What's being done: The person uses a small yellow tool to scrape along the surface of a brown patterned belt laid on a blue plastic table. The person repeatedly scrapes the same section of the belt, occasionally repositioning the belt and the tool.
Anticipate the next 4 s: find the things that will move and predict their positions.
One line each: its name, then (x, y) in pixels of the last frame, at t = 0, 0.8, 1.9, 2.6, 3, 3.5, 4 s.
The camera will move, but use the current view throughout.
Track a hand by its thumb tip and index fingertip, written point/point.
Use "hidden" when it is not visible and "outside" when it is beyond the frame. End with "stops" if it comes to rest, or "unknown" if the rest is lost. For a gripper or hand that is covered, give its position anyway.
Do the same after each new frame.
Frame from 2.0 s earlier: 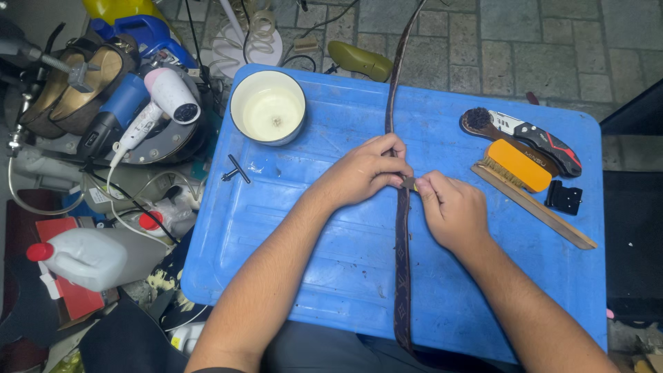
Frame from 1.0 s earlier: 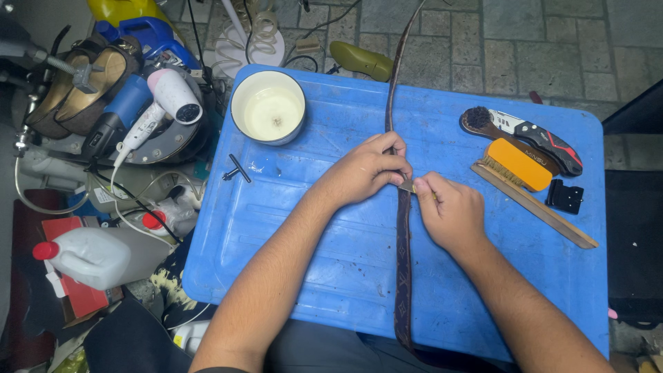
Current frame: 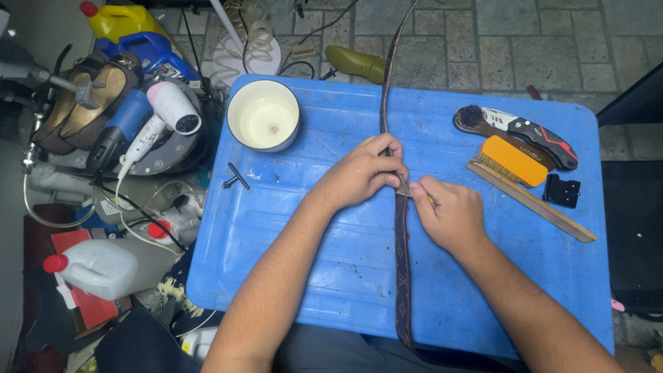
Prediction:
small yellow scraper knife: (412, 193) (412, 198) (406, 219) (412, 204) (412, 207) (407, 222) (414, 209)
left hand: (400, 187)/(404, 177) (398, 188)/(402, 177) (399, 189)/(403, 177) (399, 207)/(406, 190) stops
right hand: (412, 186)/(421, 195) (413, 193)/(424, 205) (408, 213)/(418, 223) (414, 196)/(422, 207) (414, 202)/(425, 213) (408, 217)/(420, 226) (417, 200)/(424, 210)

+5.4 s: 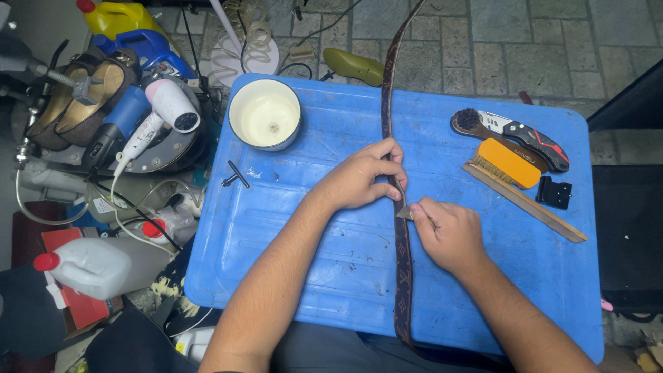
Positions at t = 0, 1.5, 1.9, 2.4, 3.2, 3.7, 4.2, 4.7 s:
brown patterned belt: (401, 221) (399, 221) (399, 215) (405, 215) (400, 217) (385, 223) (391, 214) (396, 211)
small yellow scraper knife: (411, 213) (411, 212) (409, 225) (426, 238) (429, 336) (388, 328) (407, 184) (399, 168)
left hand: (399, 202)/(403, 184) (398, 203)/(402, 187) (397, 202)/(401, 186) (399, 188)/(400, 169) (383, 155)/(381, 136) (380, 216)/(390, 178) (386, 208)/(390, 169) (389, 207)/(388, 159)
right hand: (413, 208)/(423, 218) (414, 205)/(424, 219) (410, 219)/(420, 228) (427, 236)/(424, 242) (405, 348)/(423, 338) (373, 335)/(378, 326) (411, 182)/(413, 182) (401, 168)/(403, 168)

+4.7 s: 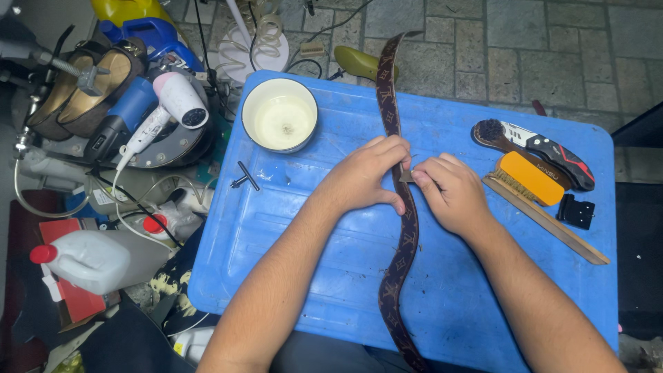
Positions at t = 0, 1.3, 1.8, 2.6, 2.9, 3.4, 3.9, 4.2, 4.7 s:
small yellow scraper knife: (414, 176) (406, 180) (410, 184) (409, 173) (411, 178) (413, 187) (418, 196) (418, 199) (423, 217)
right hand: (417, 176)/(418, 175) (411, 179)/(411, 179) (414, 184)/(413, 183) (411, 171)/(408, 170) (414, 177)/(412, 178) (417, 186)/(417, 190) (422, 196)/(421, 198) (422, 200)/(422, 201) (426, 218)/(427, 219)

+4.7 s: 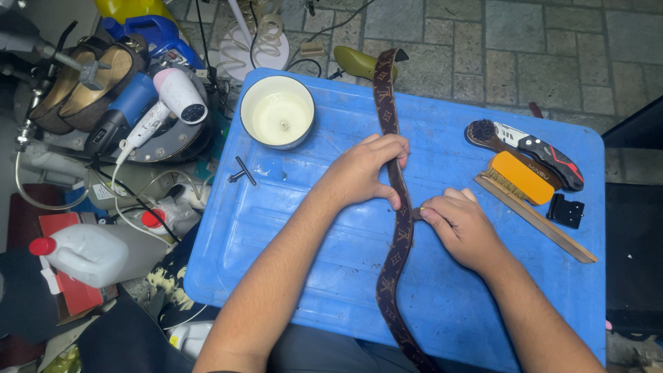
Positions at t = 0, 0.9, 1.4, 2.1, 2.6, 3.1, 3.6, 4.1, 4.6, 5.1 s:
brown patterned belt: (404, 220) (414, 225) stops
small yellow scraper knife: (421, 213) (438, 205) (413, 179) (418, 197) (419, 203) (418, 208) (432, 195) (462, 195) (462, 197) (443, 215)
left hand: (398, 212)/(397, 166) (401, 211)/(402, 179) (403, 212)/(405, 174) (403, 212)/(405, 176) (403, 210)/(403, 177) (403, 210)/(402, 177) (404, 211)/(406, 177) (409, 214)/(426, 193) (423, 214)/(424, 203) (423, 204)/(423, 199)
right hand: (423, 214)/(424, 215) (443, 203)/(441, 205) (417, 180)/(418, 181) (421, 196)/(423, 201) (424, 204)/(424, 208) (423, 208)/(425, 214) (435, 197)/(435, 197) (462, 196)/(458, 189) (456, 201)/(449, 196) (435, 226)/(438, 214)

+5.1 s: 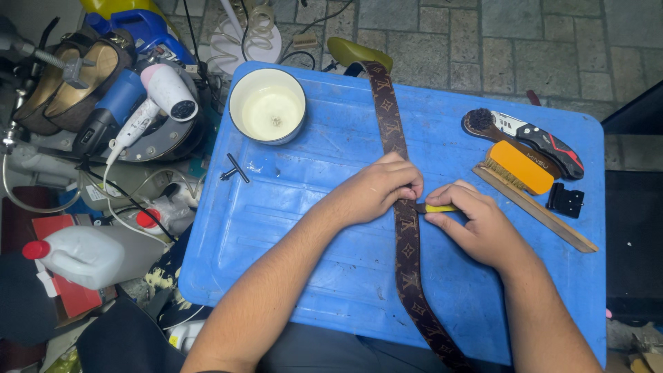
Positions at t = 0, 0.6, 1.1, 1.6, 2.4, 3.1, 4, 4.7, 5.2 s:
brown patterned belt: (406, 220) (405, 221) (406, 219) (399, 215) (422, 217) stops
small yellow scraper knife: (436, 208) (427, 207) (426, 203) (440, 197) (430, 183) (427, 183) (431, 199) (426, 190) (433, 202)
left hand: (416, 197)/(415, 193) (414, 192)/(415, 188) (417, 186)/(418, 182) (395, 206)/(418, 182) (419, 209)/(420, 178) stops
right hand: (428, 220)/(431, 207) (427, 214)/(428, 210) (424, 208)/(425, 203) (444, 198)/(439, 199) (432, 182)/(429, 183) (428, 181)/(426, 183) (432, 200)/(433, 204) (429, 187)/(425, 189) (435, 203)/(433, 205)

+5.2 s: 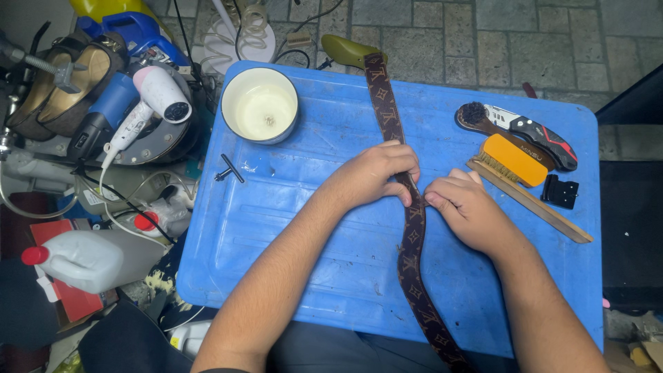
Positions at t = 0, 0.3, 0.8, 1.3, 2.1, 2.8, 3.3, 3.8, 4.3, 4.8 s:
brown patterned belt: (415, 213) (417, 214) (415, 213) (416, 213) (416, 214) (413, 214) (409, 204) (414, 208) (455, 191) (444, 165)
small yellow scraper knife: (428, 199) (424, 186) (427, 197) (420, 184) (425, 195) (423, 230) (451, 206) (448, 251) (485, 220) (456, 195)
left hand: (410, 207)/(412, 178) (412, 206)/(414, 177) (410, 206)/(411, 178) (410, 206)/(410, 176) (410, 206)/(411, 178) (410, 204)/(408, 178) (400, 172)/(384, 153) (390, 234)/(409, 174) (431, 225)/(417, 172) (394, 228)/(418, 139)
right hand: (429, 199)/(429, 202) (426, 186)/(425, 190) (428, 196)/(427, 201) (424, 183)/(423, 184) (427, 193)/(426, 197) (423, 227)/(425, 231) (431, 214)/(440, 204) (414, 262)/(427, 237) (449, 210)/(476, 206) (428, 184)/(450, 189)

